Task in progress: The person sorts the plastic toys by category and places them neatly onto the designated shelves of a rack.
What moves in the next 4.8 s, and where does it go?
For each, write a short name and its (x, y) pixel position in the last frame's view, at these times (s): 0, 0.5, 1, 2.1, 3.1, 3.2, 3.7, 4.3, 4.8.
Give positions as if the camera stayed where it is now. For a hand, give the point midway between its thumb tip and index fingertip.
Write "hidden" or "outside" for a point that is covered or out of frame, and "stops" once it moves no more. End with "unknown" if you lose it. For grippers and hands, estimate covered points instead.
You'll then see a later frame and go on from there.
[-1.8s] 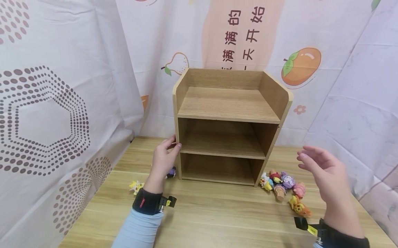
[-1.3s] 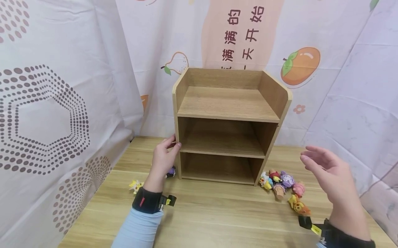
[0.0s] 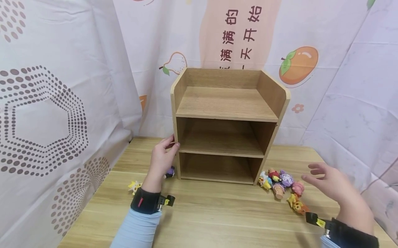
pink toy figure: (298, 188) (298, 188) (298, 188) (297, 185) (298, 184) (298, 184) (299, 182) (301, 178) (301, 171)
right hand: (311, 172) (309, 179) (303, 184) (297, 188) (299, 188) (300, 186) (302, 182) (303, 179) (300, 171)

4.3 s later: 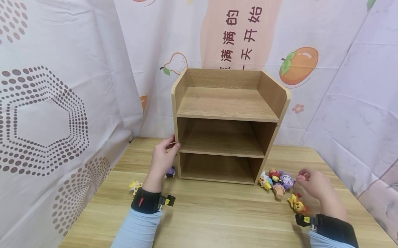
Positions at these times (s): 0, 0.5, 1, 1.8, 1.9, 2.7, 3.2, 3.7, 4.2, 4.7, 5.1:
pink toy figure: (302, 178) (302, 171) (296, 166) (288, 165) (285, 165) (268, 169) (255, 171) (247, 171) (239, 170) stops
right hand: (303, 180) (301, 171) (296, 166) (288, 165) (286, 165) (269, 170) (256, 172) (247, 171) (240, 171) stops

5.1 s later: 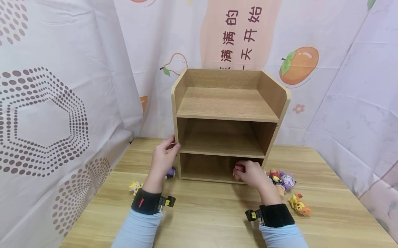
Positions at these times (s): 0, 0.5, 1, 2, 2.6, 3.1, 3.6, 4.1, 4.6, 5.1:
right hand: (240, 170) (241, 168) (241, 168) (245, 166) (246, 167) (245, 166) (246, 165) (248, 166) (252, 167) (260, 170)

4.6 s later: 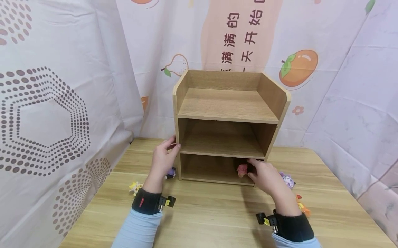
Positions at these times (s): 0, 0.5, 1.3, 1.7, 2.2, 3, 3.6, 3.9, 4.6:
right hand: (252, 168) (260, 171) (286, 170) (292, 169) (293, 173) (290, 182) (287, 187) (283, 187) (280, 191)

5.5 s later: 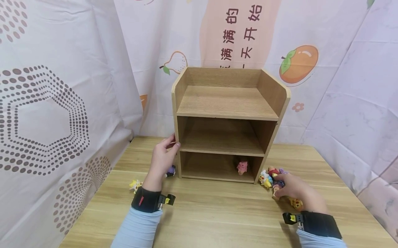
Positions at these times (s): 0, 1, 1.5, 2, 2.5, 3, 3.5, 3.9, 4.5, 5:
purple and blue toy figure with tan base: (277, 189) (278, 189) (278, 189) (277, 190) (277, 189) (277, 189) (277, 188) (279, 184) (282, 177) (282, 174)
right hand: (280, 188) (281, 186) (282, 184) (282, 184) (282, 185) (282, 185) (282, 183) (282, 180) (284, 175) (283, 172)

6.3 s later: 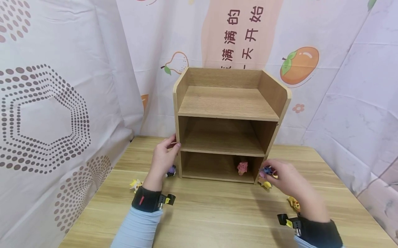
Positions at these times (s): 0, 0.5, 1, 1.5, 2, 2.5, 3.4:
purple and blue toy figure with tan base: (266, 173) (257, 173) (249, 172) (239, 172) (231, 170) (227, 168) (226, 166)
right hand: (267, 174) (261, 173) (251, 172) (242, 172) (233, 170) (228, 167) (227, 164)

